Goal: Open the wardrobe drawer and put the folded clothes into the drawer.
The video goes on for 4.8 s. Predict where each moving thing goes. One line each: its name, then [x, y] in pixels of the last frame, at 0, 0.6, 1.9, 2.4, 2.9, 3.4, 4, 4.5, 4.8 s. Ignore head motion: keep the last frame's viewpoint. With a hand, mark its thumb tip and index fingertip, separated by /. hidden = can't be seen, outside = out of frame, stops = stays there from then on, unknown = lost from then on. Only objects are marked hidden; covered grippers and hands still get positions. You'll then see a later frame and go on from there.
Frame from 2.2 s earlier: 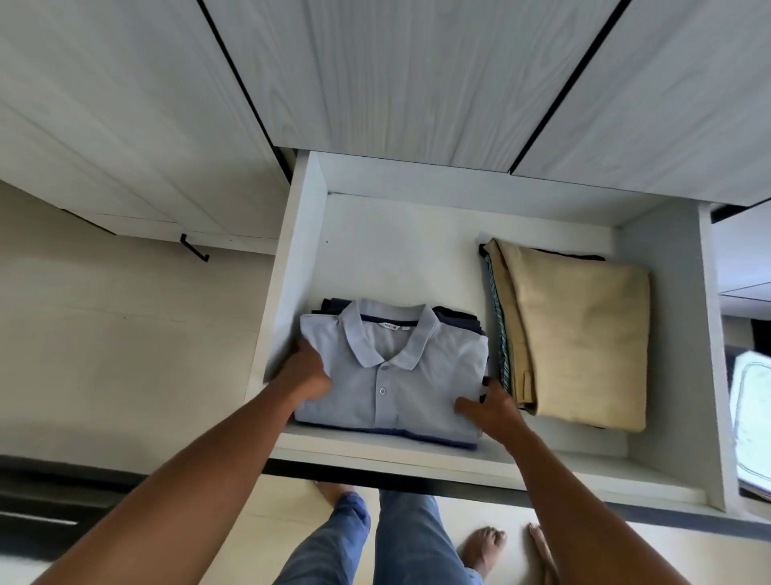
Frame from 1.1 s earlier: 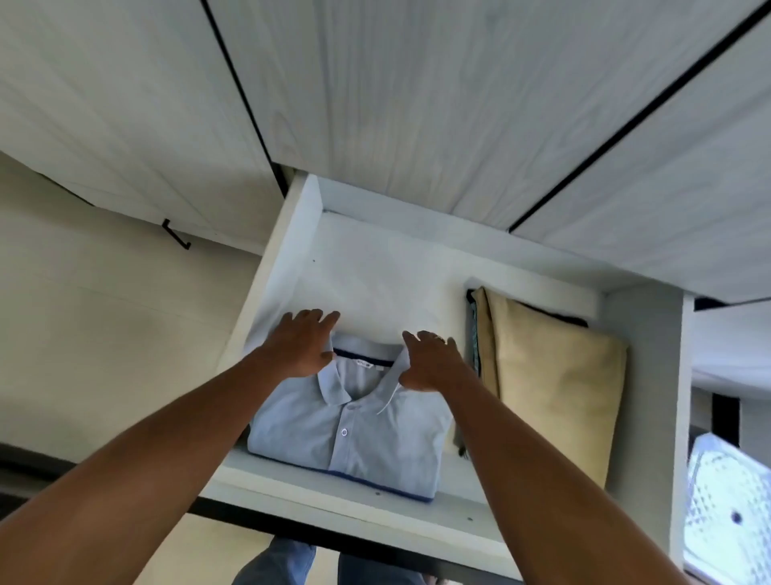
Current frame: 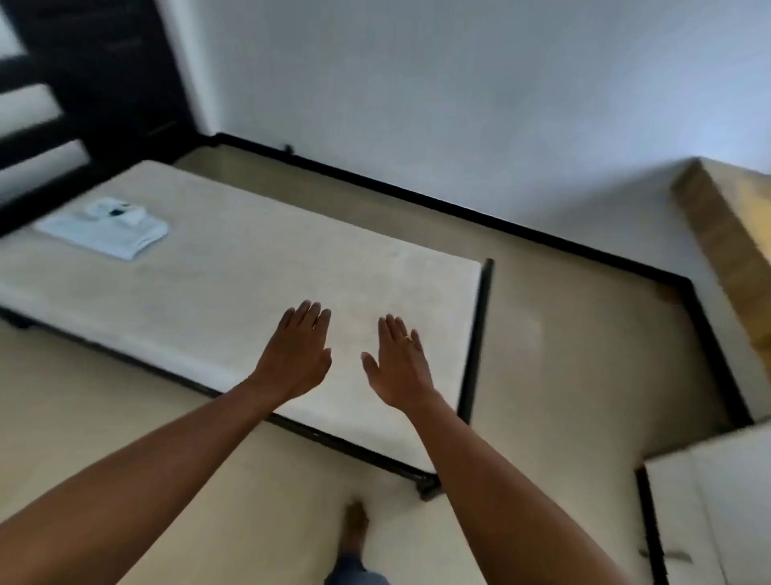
folded pale blue dress shirt: [104, 228] [104, 228] [85, 227] [86, 230] [52, 171] [13, 192] [134, 292] [322, 494] outside
left hand: [321, 358]/[318, 317] [31, 290]/[14, 272] [46, 211]/[41, 206] [47, 214]/[46, 218] [11, 148]/[20, 155] outside/[3, 151] [125, 220]/[153, 235] [350, 411]/[359, 408] outside
right hand: [367, 349]/[387, 314] [86, 249]/[100, 224] [99, 229]/[132, 232] [105, 228]/[116, 237] [68, 171]/[78, 177] outside/[26, 220] [113, 321]/[123, 338] outside outside

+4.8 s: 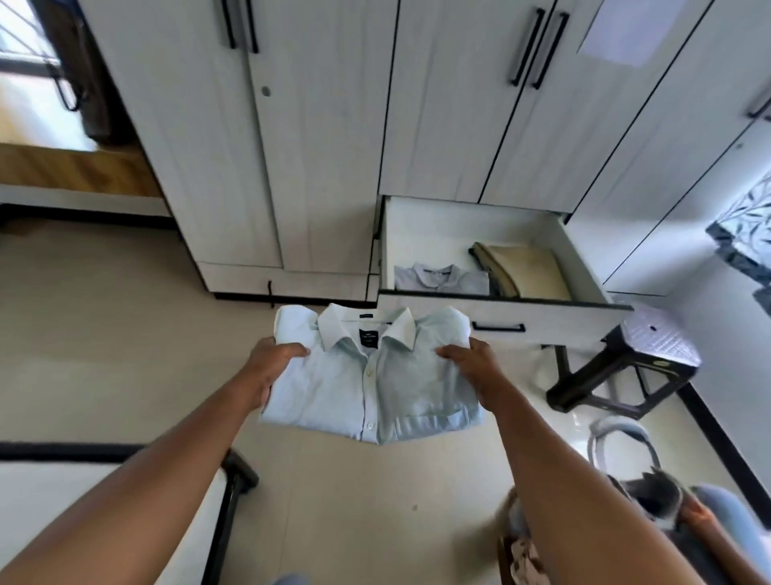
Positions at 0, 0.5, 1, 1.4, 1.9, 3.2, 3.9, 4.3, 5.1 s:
folded pale blue dress shirt: [372, 376] [447, 250] [453, 231] [444, 237] stops
left hand: [309, 353]/[303, 351] [403, 234]/[398, 233] [419, 224]/[410, 225] [407, 231]/[402, 232] [403, 247]/[390, 238] [417, 261]/[405, 234] [411, 251]/[409, 239] [429, 280]/[413, 262] [499, 279]/[495, 286]
right hand: [435, 353]/[442, 354] [498, 241]/[502, 242] [488, 227]/[490, 230] [474, 233]/[476, 237] [473, 245]/[472, 241] [462, 264]/[462, 237] [459, 244]/[465, 233] [465, 278]/[471, 266] [534, 287]/[536, 297]

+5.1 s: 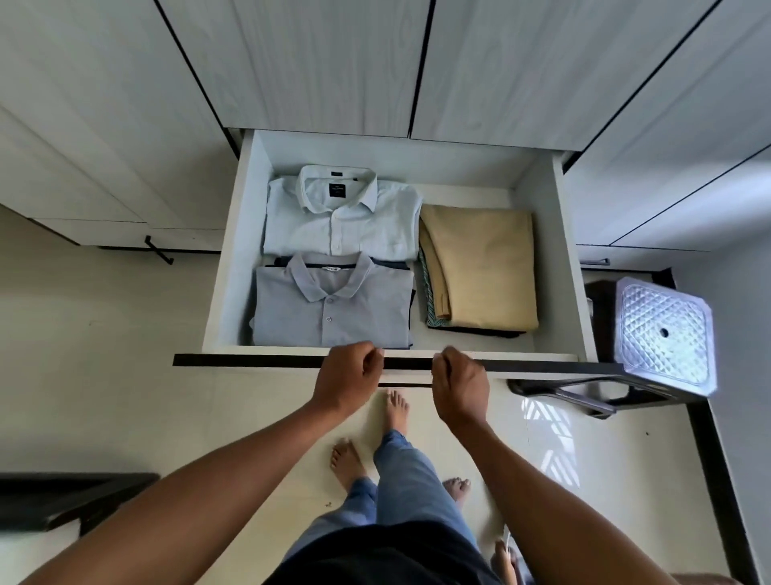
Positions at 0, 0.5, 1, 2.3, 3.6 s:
white wardrobe drawer: [407, 259] [403, 259] [402, 238] [394, 188] [399, 185]
left hand: [377, 354]/[362, 377] [356, 377]/[362, 384] [357, 339]/[365, 342] [368, 206]/[372, 210] [369, 172]/[374, 180]
right hand: [444, 359]/[445, 378] [439, 384]/[435, 394] [443, 347]/[431, 348] [437, 210]/[425, 212] [435, 174]/[427, 183]

